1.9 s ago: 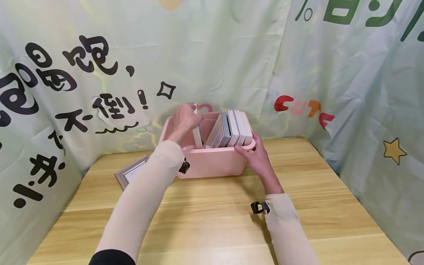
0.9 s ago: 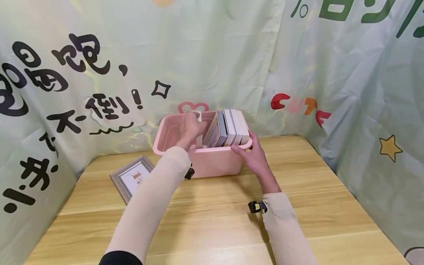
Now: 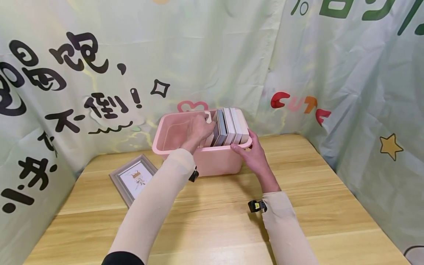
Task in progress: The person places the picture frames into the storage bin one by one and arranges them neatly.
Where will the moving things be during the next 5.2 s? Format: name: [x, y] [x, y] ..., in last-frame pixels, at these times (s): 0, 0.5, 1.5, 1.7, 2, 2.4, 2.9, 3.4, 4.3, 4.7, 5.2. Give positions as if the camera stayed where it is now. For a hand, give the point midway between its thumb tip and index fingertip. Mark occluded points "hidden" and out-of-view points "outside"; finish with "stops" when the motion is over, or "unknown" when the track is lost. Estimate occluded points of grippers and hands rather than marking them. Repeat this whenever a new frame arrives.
left hand: [215, 119] [216, 119] [198, 116] [188, 115] [174, 115] [159, 118] [150, 125] [147, 131] [156, 153] [161, 163] [164, 175]

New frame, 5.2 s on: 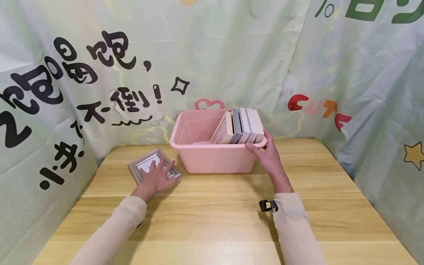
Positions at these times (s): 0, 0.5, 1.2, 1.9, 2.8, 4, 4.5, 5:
silver-gray picture frame: [153, 171] [153, 171] [154, 167] [155, 165] [150, 153] [134, 160] [135, 162] [132, 162]
left hand: [179, 169] [179, 172] [180, 175] [176, 168] [165, 155] [152, 140] [145, 134] [143, 135]

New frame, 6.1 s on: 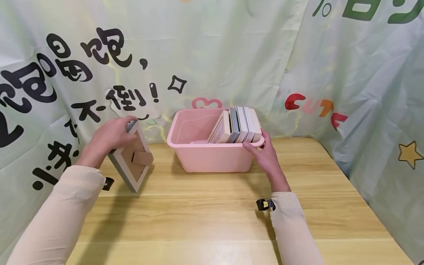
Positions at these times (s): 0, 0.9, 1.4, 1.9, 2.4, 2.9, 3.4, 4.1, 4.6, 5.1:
silver-gray picture frame: [131, 156] [136, 134] [140, 123] [153, 108] [168, 102] [175, 106] [185, 116] [189, 126] [195, 129] [199, 131]
left hand: [138, 126] [136, 99] [139, 83] [149, 67] [165, 64] [173, 69] [184, 83] [192, 98] [200, 106] [206, 113]

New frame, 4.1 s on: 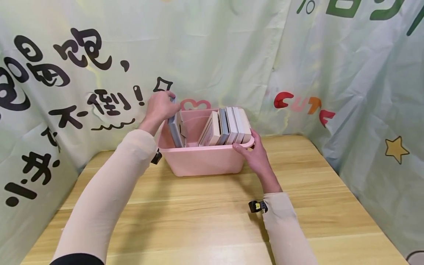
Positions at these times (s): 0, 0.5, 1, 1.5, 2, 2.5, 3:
silver-gray picture frame: [177, 128] [183, 131] [187, 133] [195, 132] [203, 132] [208, 132] [206, 131]
left hand: [178, 100] [187, 107] [193, 115] [200, 119] [210, 118] [219, 119] unknown

